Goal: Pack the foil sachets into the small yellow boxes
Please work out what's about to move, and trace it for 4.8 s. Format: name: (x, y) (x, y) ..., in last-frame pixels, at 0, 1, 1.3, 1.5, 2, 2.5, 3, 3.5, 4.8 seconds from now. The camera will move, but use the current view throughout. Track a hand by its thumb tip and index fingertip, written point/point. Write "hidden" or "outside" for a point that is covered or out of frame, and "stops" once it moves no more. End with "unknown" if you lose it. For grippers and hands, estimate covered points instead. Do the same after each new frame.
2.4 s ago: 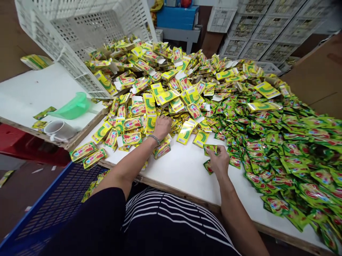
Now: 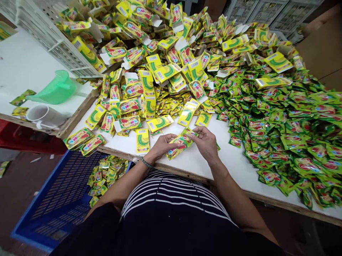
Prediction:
small yellow box: (177, 146) (178, 153) (178, 149) (177, 149) (174, 150) (177, 152) (176, 152) (144, 158) hidden
left hand: (184, 145)/(181, 139) (184, 143)/(184, 139) (181, 138)/(180, 131) (179, 137)/(178, 129) (177, 137)/(174, 134) (180, 142)/(179, 136) (179, 141)/(179, 136) (153, 146)/(152, 145) (169, 129)/(164, 120)
right hand: (187, 134)/(192, 131) (183, 144)/(183, 144) (187, 143)/(188, 135) (186, 142)/(189, 133) (183, 142)/(181, 137) (185, 142)/(183, 142) (185, 145)/(181, 142) (175, 152)/(172, 147) (185, 110)/(183, 111)

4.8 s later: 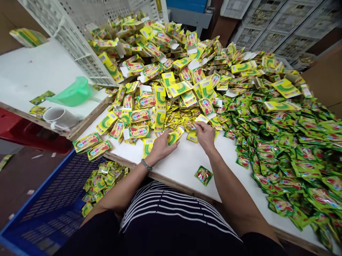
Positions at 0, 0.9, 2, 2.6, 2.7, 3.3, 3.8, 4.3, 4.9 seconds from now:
small yellow box: (175, 135) (183, 166) hidden (185, 169) (185, 169) (184, 170) (183, 165) (181, 164) (183, 167)
green foil sachet: (203, 175) (203, 175) (214, 156) (197, 159) (197, 159) (190, 157) hidden hidden hidden
small yellow foil sachet: (190, 126) (196, 159) hidden hidden hidden hidden hidden hidden hidden
left hand: (178, 142)/(173, 132) (191, 164)/(189, 158) unknown
right hand: (195, 125)/(193, 124) (201, 153)/(195, 157) (209, 155)/(210, 157) (196, 161)/(196, 160) (196, 160)/(196, 158) (193, 156)/(191, 161) (193, 156)/(190, 151) (188, 156)/(186, 148) (189, 158)/(187, 155)

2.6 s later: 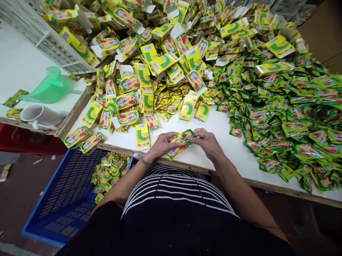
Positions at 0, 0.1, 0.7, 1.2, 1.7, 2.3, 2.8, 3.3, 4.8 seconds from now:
small yellow box: (177, 147) (177, 147) (176, 148) (175, 143) (172, 143) (174, 146) (175, 145) (175, 147) (169, 147)
left hand: (184, 145)/(184, 138) (184, 145)/(184, 138) (182, 142)/(183, 135) (176, 134)/(174, 125) (172, 132)/(169, 129) (176, 137)/(173, 131) (176, 134)/(174, 129) (177, 137)/(177, 131) (174, 134)/(172, 126)
right hand: (187, 138)/(188, 137) (186, 137)/(187, 135) (184, 134)/(183, 139) (183, 134)/(180, 129) (178, 135)/(177, 127) (180, 137)/(178, 134) (181, 139)/(180, 132) (185, 140)/(181, 136) (171, 142)/(167, 133)

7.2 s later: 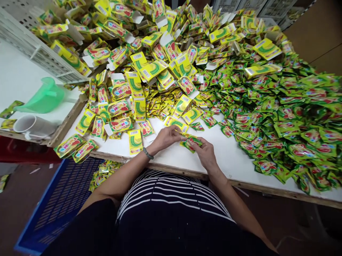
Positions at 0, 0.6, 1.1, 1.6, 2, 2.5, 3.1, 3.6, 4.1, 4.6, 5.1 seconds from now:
small yellow box: (177, 125) (178, 134) (169, 138) (169, 142) (173, 148) (175, 149) (174, 149) (172, 152) (173, 151) (170, 147) (168, 150)
green foil sachet: (192, 143) (200, 139) (181, 139) (187, 130) (186, 136) (185, 135) (180, 137) (182, 142) (181, 139) hidden hidden
left hand: (186, 138)/(181, 135) (171, 138)/(180, 136) (170, 132)/(163, 129) (174, 146)/(173, 138) (179, 150)/(177, 141) (180, 148)/(179, 141) (179, 147)/(179, 137) (179, 150)/(180, 140) (176, 144)/(180, 138) (173, 137)/(173, 131) (171, 139)/(168, 135)
right hand: (190, 143)/(189, 139) (199, 139)/(200, 137) (177, 138)/(176, 135) (187, 130)/(186, 127) (183, 137)/(184, 133) (181, 135)/(183, 128) (182, 137)/(178, 132) (183, 137)/(182, 138) (183, 137)/(184, 140) (181, 138)/(180, 135) (177, 140)/(173, 136)

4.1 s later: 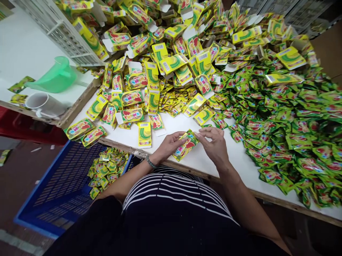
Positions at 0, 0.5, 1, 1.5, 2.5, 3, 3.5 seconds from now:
small yellow box: (184, 146) (182, 142) (180, 145) (182, 146) (146, 149) hidden hidden
green foil sachet: (208, 128) (208, 128) (208, 128) (208, 128) (208, 128) (205, 128) (217, 123)
left hand: (189, 140)/(191, 135) (186, 133)/(185, 127) (184, 135)/(180, 130) (185, 138)/(182, 132) (151, 141)/(152, 138) (170, 114)/(168, 112) (174, 113)/(172, 112)
right hand: (195, 134)/(195, 138) (194, 135)/(192, 132) (190, 137)/(185, 132) (188, 135)/(184, 134) (184, 131)/(179, 130) (201, 131)/(204, 122) (210, 123)/(212, 126)

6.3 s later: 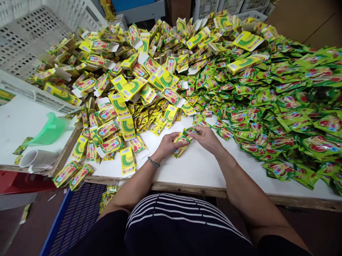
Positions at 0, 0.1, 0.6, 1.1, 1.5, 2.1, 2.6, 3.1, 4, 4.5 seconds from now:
small yellow box: (181, 145) (179, 144) (180, 145) (176, 142) (178, 144) (174, 145) (152, 149) (80, 208) hidden hidden
green foil sachet: hidden hidden hidden (203, 126) (203, 126) (203, 126) (192, 132) (183, 136) (175, 143) (172, 149)
left hand: (189, 144)/(187, 137) (188, 143)/(186, 136) (187, 141)/(183, 133) (180, 135)/(175, 129) (182, 137)/(174, 129) (176, 133)/(177, 129) (155, 137)/(154, 133) (100, 164)/(97, 163) (174, 141)/(173, 140) (175, 148)/(173, 144)
right hand: (187, 132)/(187, 133) (188, 132)/(188, 131) (183, 132)/(182, 138) (180, 133)/(180, 129) (181, 134)/(181, 134) (181, 136)/(177, 136) (188, 127)/(188, 123) (181, 138)/(180, 132) (174, 141)/(175, 135) (171, 149)/(172, 142)

